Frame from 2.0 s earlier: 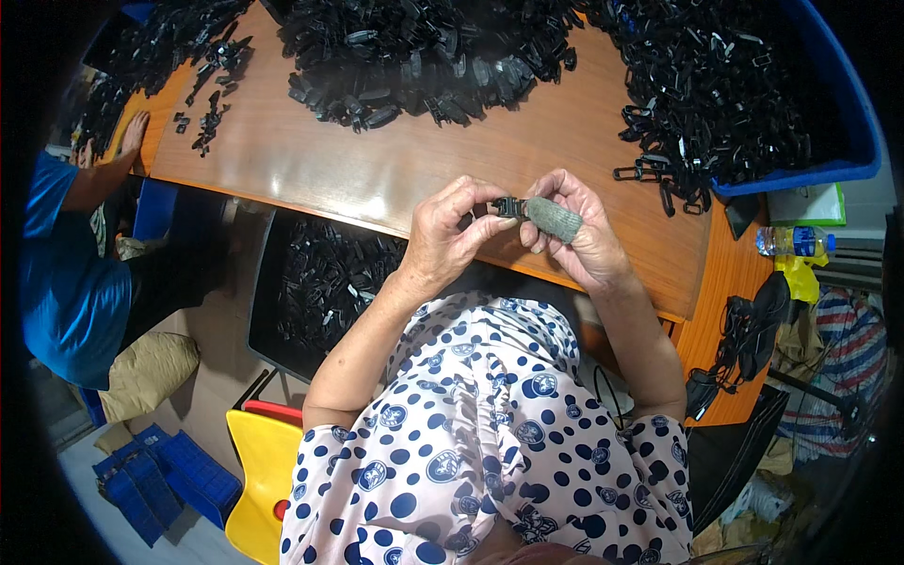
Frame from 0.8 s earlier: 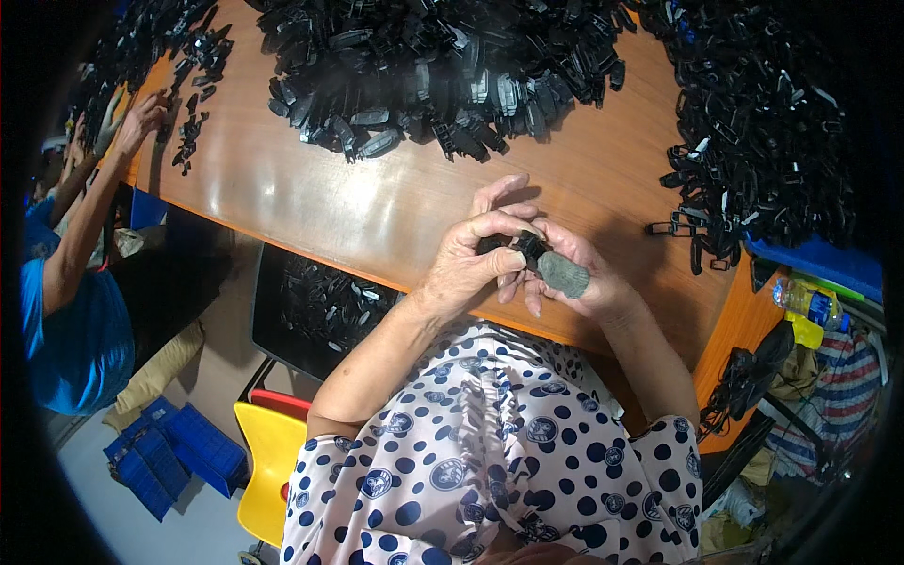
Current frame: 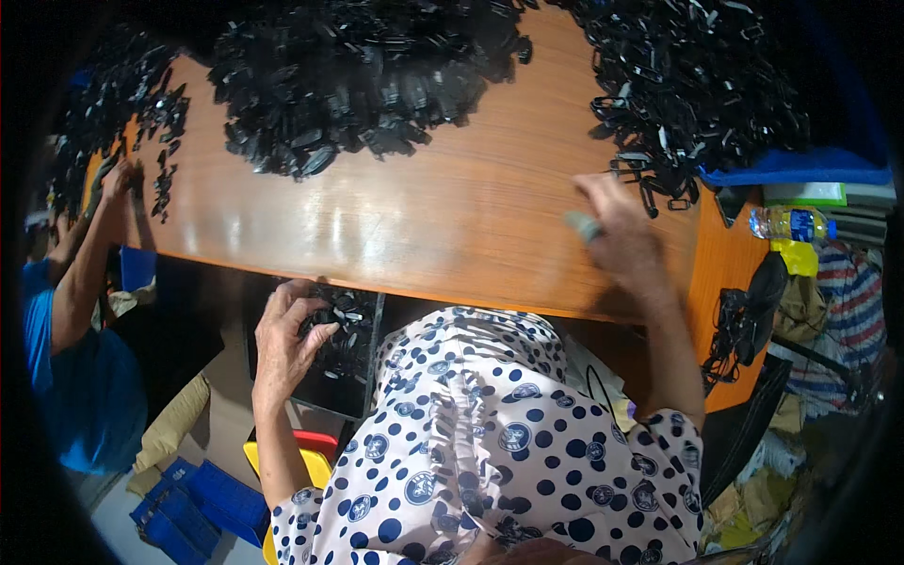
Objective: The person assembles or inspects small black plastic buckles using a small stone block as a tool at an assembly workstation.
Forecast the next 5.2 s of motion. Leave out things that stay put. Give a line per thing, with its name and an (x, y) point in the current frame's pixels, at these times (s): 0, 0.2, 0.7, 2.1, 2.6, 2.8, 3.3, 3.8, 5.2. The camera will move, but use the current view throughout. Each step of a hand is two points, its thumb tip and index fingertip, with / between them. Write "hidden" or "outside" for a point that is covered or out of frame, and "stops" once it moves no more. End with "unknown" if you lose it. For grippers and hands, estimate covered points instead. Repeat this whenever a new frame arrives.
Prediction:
black plastic buckle body: hidden hidden (417, 138) (502, 259) (500, 272) (500, 266) (499, 219) hidden hidden
black plastic buckle loop: (630, 164) (606, 179) (535, 189) (524, 259) (511, 272) (513, 265) hidden hidden hidden
black plastic buckle body: hidden hidden hidden (417, 137) (417, 137) (417, 137) (417, 137) hidden (502, 269)
black plastic buckle loop: hidden hidden hidden hidden hidden hidden (645, 158) (634, 166) (518, 281)
left hand: (339, 319)/(324, 297) (341, 224)/(339, 197) (415, 166)/(410, 154) (496, 268)/(499, 246) (486, 280)/(496, 256) (496, 279)/(499, 251) (500, 228)/(512, 219) (397, 142)/(414, 123) (501, 283)/(505, 258)
right hand: (577, 219)/(575, 188) (624, 186)/(617, 170) (546, 202)/(537, 181) (545, 253)/(540, 238) (525, 264)/(521, 261) (521, 264)/(519, 270) (524, 225)/(486, 201) (639, 194)/(631, 173) (525, 288)/(528, 259)

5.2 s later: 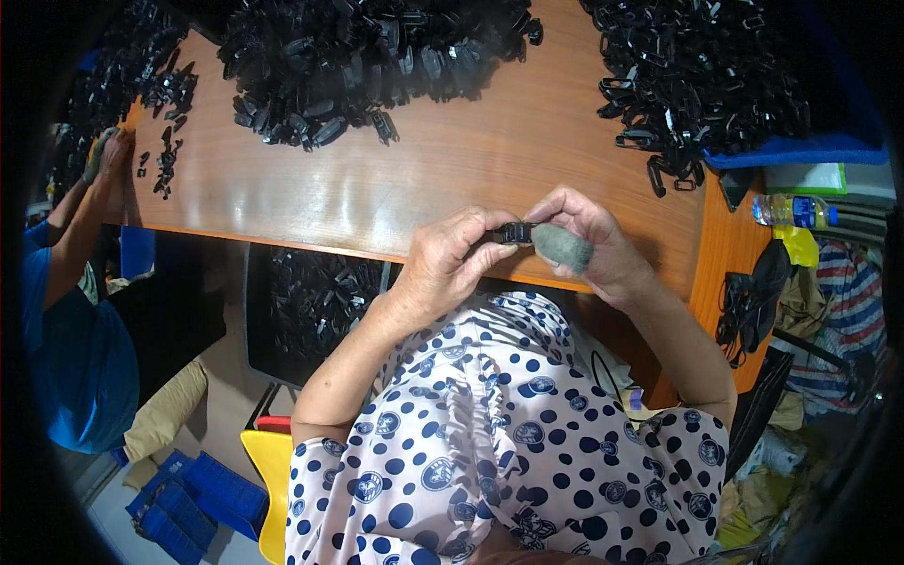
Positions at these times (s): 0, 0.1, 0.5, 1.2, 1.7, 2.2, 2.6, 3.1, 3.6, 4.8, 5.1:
black plastic buckle body: (508, 233) (508, 234) (500, 218) (466, 180) (538, 204) (545, 192) (539, 204) (536, 196) hidden hidden hidden
black plastic buckle loop: (528, 233) (523, 230) (503, 203) hidden hidden hidden hidden hidden hidden hidden hidden
left hand: (507, 249)/(510, 224) (511, 247)/(513, 220) (507, 234)/(503, 218) (468, 188)/(479, 182) (533, 211)/(535, 194) (539, 205)/(532, 188) (533, 217)/(529, 196) (533, 205)/(527, 194) (336, 278)/(320, 255) (487, 225)/(489, 204) (490, 229)/(490, 207)
right hand: (532, 252)/(535, 223) (530, 243)/(529, 222) (514, 222)/(513, 212) (491, 198)/(471, 169) (546, 200)/(541, 168) (548, 144)/(556, 122) (540, 149)/(541, 112) (543, 140)/(546, 117) (654, 174)/(668, 165) (520, 210)/(510, 202) (512, 214)/(507, 211)

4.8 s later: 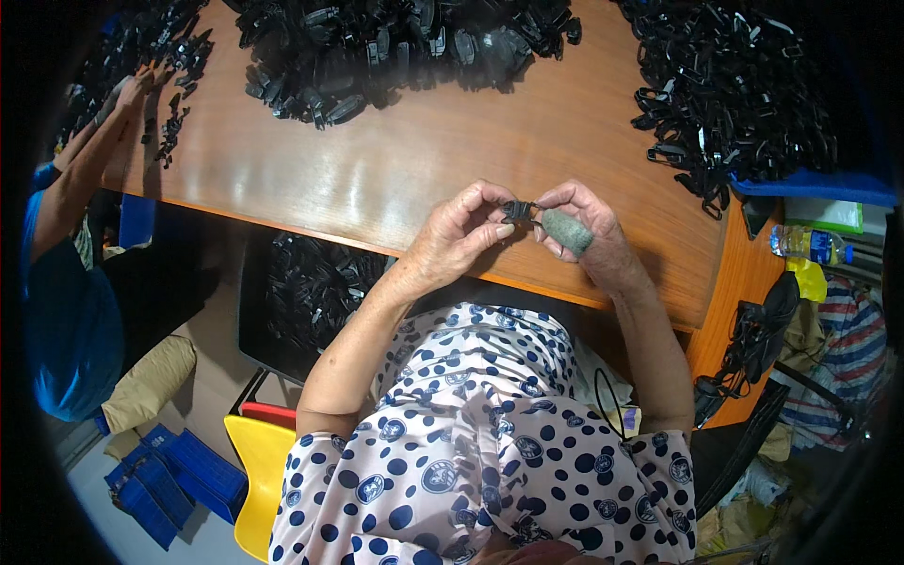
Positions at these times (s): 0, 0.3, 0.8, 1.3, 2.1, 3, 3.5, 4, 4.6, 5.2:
black plastic buckle body: (513, 212) (511, 221) (539, 233) (557, 238) hidden hidden hidden hidden hidden hidden
black plastic buckle body: hidden hidden hidden hidden hidden (521, 228) (530, 236) (535, 256) (472, 241) hidden
black plastic buckle loop: hidden hidden hidden hidden hidden (586, 238) (565, 244) (550, 257) hidden hidden
left hand: (509, 229)/(512, 206) (512, 234)/(514, 210) (541, 256)/(540, 227) (559, 252)/(576, 224) (362, 102)/(367, 97) (530, 246)/(529, 212) (534, 254)/(536, 222) (532, 268)/(535, 245) (469, 261)/(475, 227) (326, 228)/(279, 190)
right hand: (547, 216)/(536, 206) (537, 221)/(531, 216) (556, 247)/(540, 219) (567, 254)/(544, 240) (679, 181)/(681, 158) (593, 240)/(586, 209) (592, 252)/(574, 227) (563, 244)/(561, 245) (469, 264)/(437, 217) (433, 235)/(435, 185)

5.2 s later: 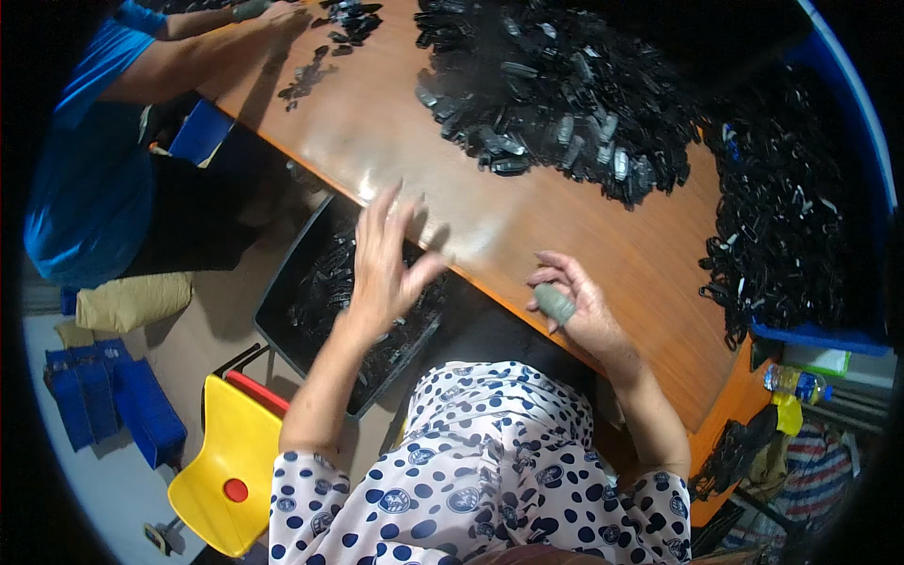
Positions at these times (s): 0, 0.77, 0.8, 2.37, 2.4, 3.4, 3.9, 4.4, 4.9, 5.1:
black plastic buckle body: hidden hidden hidden (606, 271) (605, 271) (609, 305) (610, 311) (622, 319) (601, 343) hidden
black plastic buckle loop: hidden hidden hidden (658, 295) (658, 292) (623, 311) (617, 316) hidden hidden hidden
left hand: (446, 254)/(419, 200) (519, 132)/(483, 109) (528, 136)/(489, 114) (589, 268)/(594, 255) (588, 268)/(593, 257) (602, 313)/(607, 299) (608, 319)/(612, 304) (622, 332)/(621, 317) (605, 320)/(609, 318) (552, 245)/(545, 235)
right hand: (537, 295)/(542, 254) (709, 282)/(710, 271) (711, 282)/(711, 270) (661, 306)/(668, 292) (660, 305)/(668, 292) (636, 311)/(630, 306) (619, 325)/(623, 311) (634, 312)/(621, 301) (616, 348)/(611, 310) (678, 287)/(691, 267)

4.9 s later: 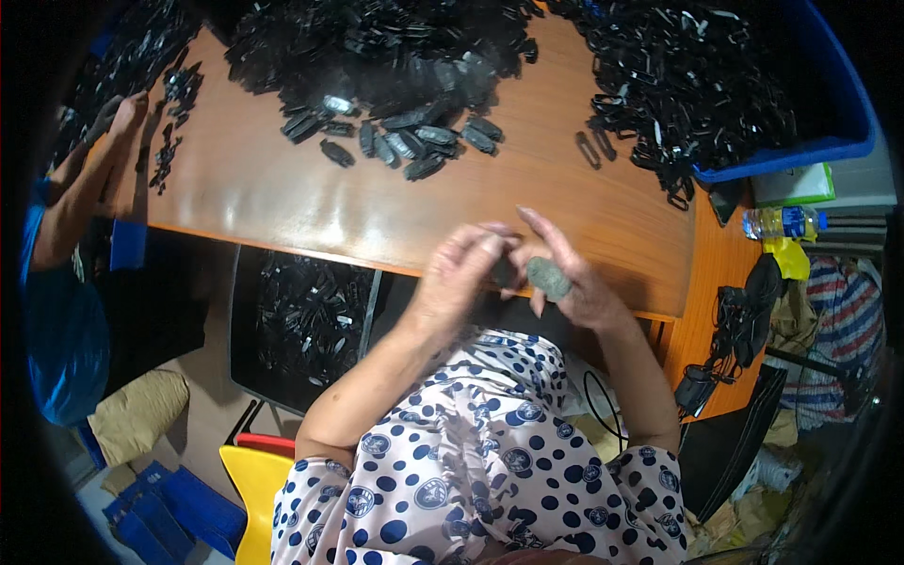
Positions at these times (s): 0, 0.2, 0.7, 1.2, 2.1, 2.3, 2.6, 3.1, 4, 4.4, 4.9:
black plastic buckle body: (424, 167) (424, 167) (471, 183) (494, 208) (520, 248) (542, 239) (506, 249) hidden hidden hidden hidden
black plastic buckle loop: (588, 150) (588, 150) (571, 171) (519, 204) (534, 251) hidden hidden hidden hidden hidden hidden
black plastic buckle body: (336, 153) (336, 153) (336, 153) (336, 153) (336, 153) (336, 153) (336, 153) (349, 153) (521, 224) (524, 232) (528, 232)
black plastic buckle loop: hidden hidden hidden hidden hidden hidden hidden (606, 133) (549, 225) (540, 238) (538, 235)
left hand: (494, 241)/(505, 237) (414, 187)/(407, 180) (468, 196)/(463, 180) (494, 218)/(495, 195) (520, 265)/(519, 247) (540, 255)/(537, 237) (517, 251)/(531, 248) (337, 152)/(322, 159) (523, 236)/(522, 214) (522, 244)/(525, 222) (524, 239)/(523, 228)
right hand: (529, 267)/(514, 228) (593, 175)/(602, 148) (573, 180)/(568, 156) (523, 221)/(531, 201) (532, 245)/(531, 248) (552, 244)/(522, 206) (530, 255)/(500, 222) (617, 145)/(620, 129) (566, 234)/(559, 219) (552, 240)/(545, 232) (546, 230)/(544, 232)

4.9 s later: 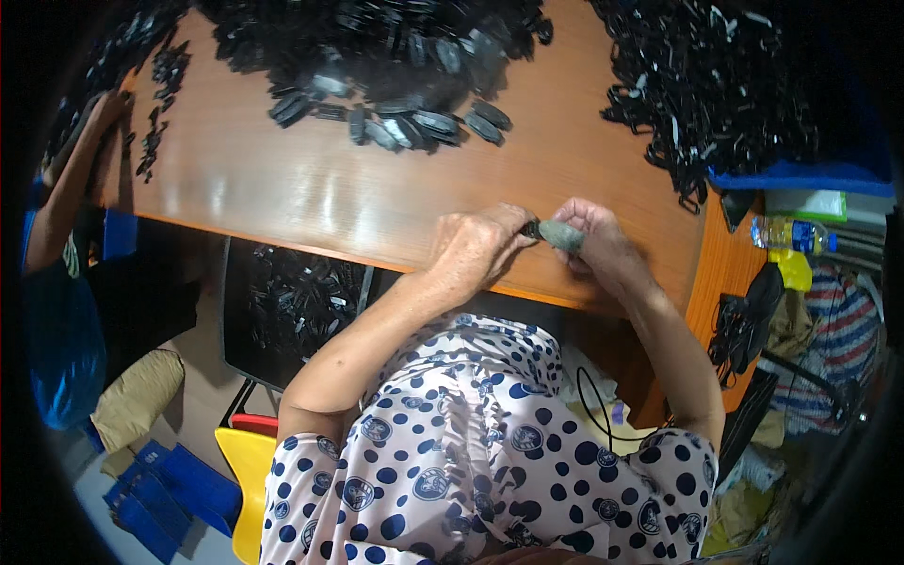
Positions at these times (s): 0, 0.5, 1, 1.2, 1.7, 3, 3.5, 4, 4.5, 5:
black plastic buckle body: (530, 229) (442, 277) (398, 301) (362, 310) hidden hidden hidden hidden hidden hidden
black plastic buckle body: hidden hidden hidden hidden hidden (468, 220) (480, 224) (491, 235) (496, 236) (503, 241)
black plastic buckle loop: hidden hidden hidden hidden hidden (510, 227) (507, 237) (515, 240) stops
left hand: (525, 236)/(524, 224) (446, 295)/(448, 270) (415, 312)/(421, 302) (371, 322)/(367, 307) (392, 151)/(410, 123) (467, 216)/(473, 190) (473, 235)/(475, 202) (490, 252)/(489, 227) (495, 251)/(492, 227) (511, 254)/(504, 232)
right hand: (549, 226)/(546, 227) (473, 304)/(435, 234) (411, 311)/(391, 261) (486, 293)/(464, 237) (640, 107)/(633, 88) (541, 237)/(529, 210) (535, 252)/(523, 222) (536, 242)/(520, 225) (527, 249)/(527, 226) (528, 266)/(522, 246)

